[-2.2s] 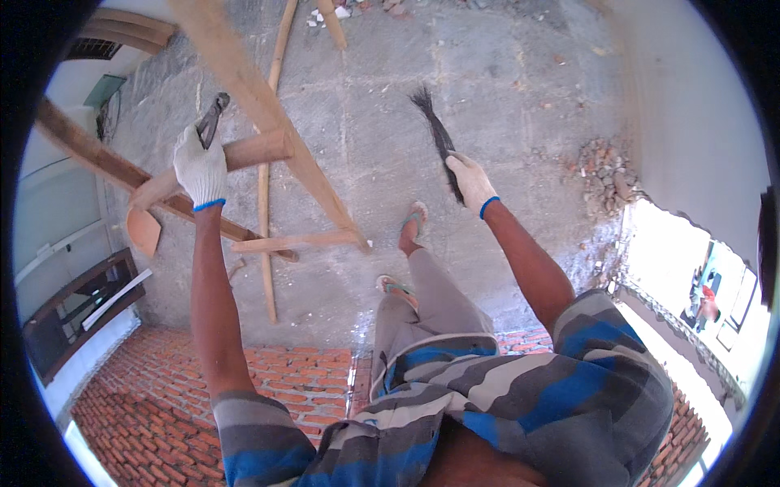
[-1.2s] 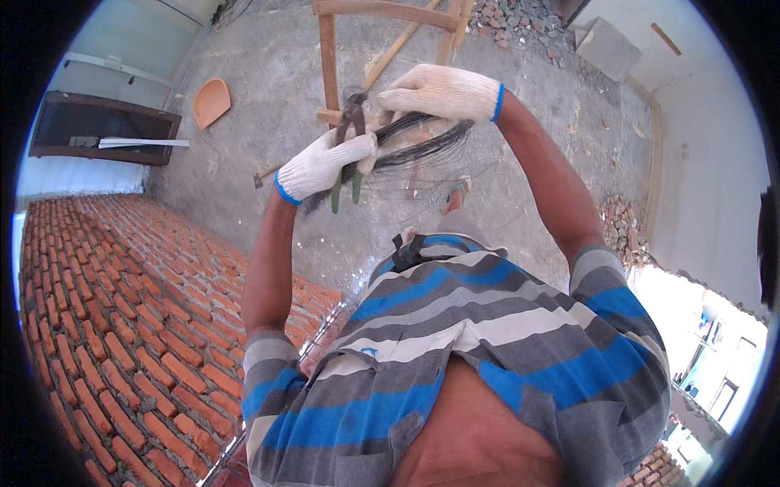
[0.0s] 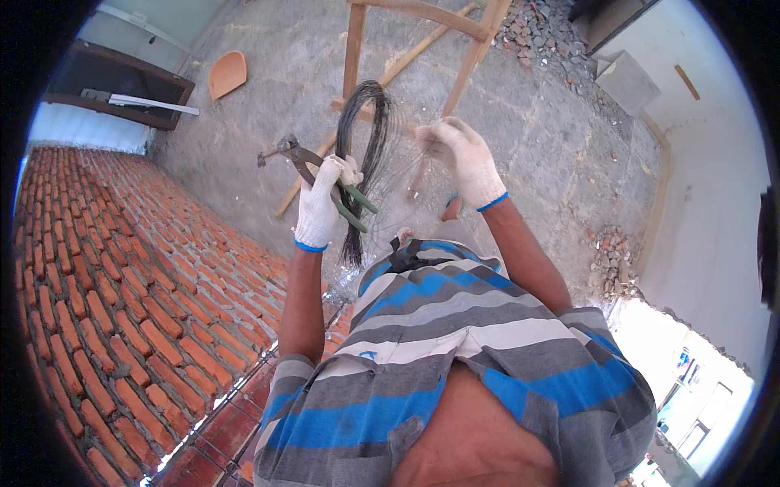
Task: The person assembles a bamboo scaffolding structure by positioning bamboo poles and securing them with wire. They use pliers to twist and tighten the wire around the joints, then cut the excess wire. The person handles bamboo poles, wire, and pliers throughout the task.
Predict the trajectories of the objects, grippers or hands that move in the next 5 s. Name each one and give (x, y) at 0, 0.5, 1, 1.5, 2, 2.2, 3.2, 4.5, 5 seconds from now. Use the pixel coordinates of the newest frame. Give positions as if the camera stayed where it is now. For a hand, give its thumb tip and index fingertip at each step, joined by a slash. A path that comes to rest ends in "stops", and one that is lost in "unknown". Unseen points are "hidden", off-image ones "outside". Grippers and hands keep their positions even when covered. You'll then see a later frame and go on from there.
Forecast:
green-handled pliers: (322, 178) (314, 191) (296, 192) (283, 202) (266, 221) (265, 221) (261, 217) (274, 210) (264, 214)
looped bundle of black wire: (361, 158) (349, 170) (330, 174) (323, 173) (309, 176) (306, 183) (292, 194) (298, 197) (288, 201)
left hand: (331, 159)/(343, 181) (318, 168)/(331, 188) (294, 170)/(307, 186) (276, 179)/(288, 199) (253, 194)/(267, 220) (254, 197)/(269, 220) (249, 196)/(260, 212) (272, 187)/(280, 201) (258, 193)/(269, 206)
right hand: (438, 128)/(427, 129) (470, 128)/(448, 126) (401, 174)/(392, 177) (422, 143)/(413, 153) (423, 109)/(392, 117) (449, 84)/(431, 87) (498, 116)/(513, 96) (492, 141)/(495, 118) (494, 162)/(499, 135)

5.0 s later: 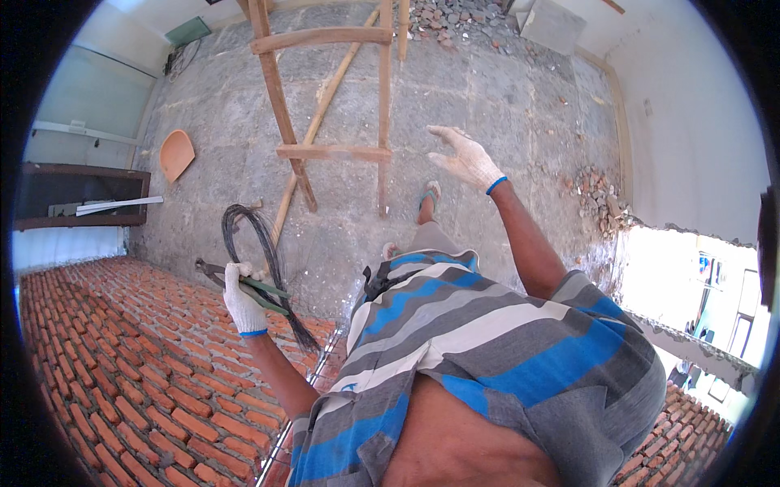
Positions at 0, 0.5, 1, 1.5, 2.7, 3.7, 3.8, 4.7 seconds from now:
green-handled pliers: (241, 282) (239, 285) (241, 287) (243, 288) (253, 280) (208, 299) (206, 298) (222, 316)
looped bundle of black wire: (258, 263) (256, 265) (257, 269) (260, 269) (270, 267) (224, 263) (222, 262) (238, 269)
left hand: (229, 265)/(243, 273) (226, 266)/(240, 275) (228, 272)/(241, 279) (230, 270)/(244, 276) (247, 264)/(260, 273) (182, 283)/(200, 293) (181, 288)/(199, 296) (195, 301)/(215, 316)
right hand: (436, 157)/(432, 128) (462, 128)/(450, 122) (488, 133)/(478, 138) (490, 150)/(487, 156) (502, 76)/(478, 64) (566, 70)/(542, 52) (555, 62)/(522, 42) (322, 123)/(309, 154)

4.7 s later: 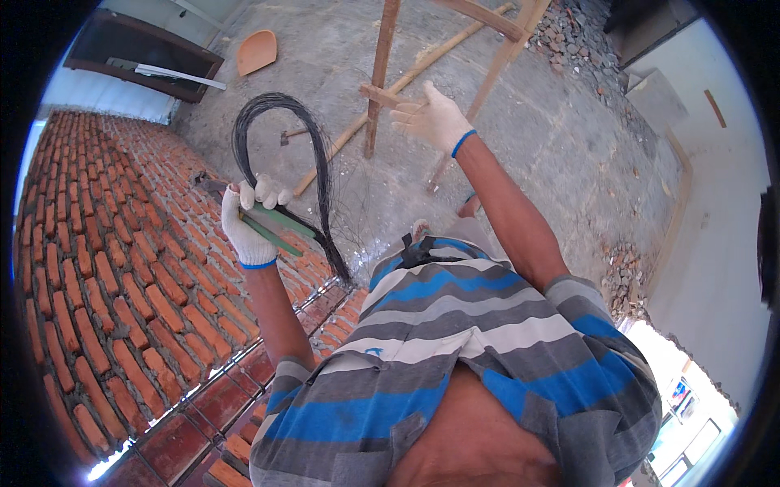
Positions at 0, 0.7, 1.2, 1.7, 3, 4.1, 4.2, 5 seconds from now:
green-handled pliers: (250, 213) (291, 193) (287, 208) (300, 184) (508, 160) (543, 163) (537, 163) (442, 191)
looped bundle of black wire: (289, 174) (336, 178) (305, 207) (318, 183) (498, 165) (540, 196) stops
thin strand of wire: hidden (440, 94) (597, 97) (584, 142) (662, 195) (608, 145) (600, 143) hidden
left hand: (229, 186)/(243, 210) (296, 176)/(306, 192) (297, 191)/(301, 207) (311, 168)/(314, 185) (529, 159)/(516, 174) (555, 138)/(561, 150) (549, 136)/(556, 148) (442, 161)/(457, 168)
right hand: (427, 80)/(400, 102) (466, 32)/(454, 36) (659, 63)/(642, 39) (658, 106)/(639, 73) (667, 191)/(658, 182) (608, 160)/(595, 155) (599, 156)/(586, 153) (443, 191)/(452, 187)

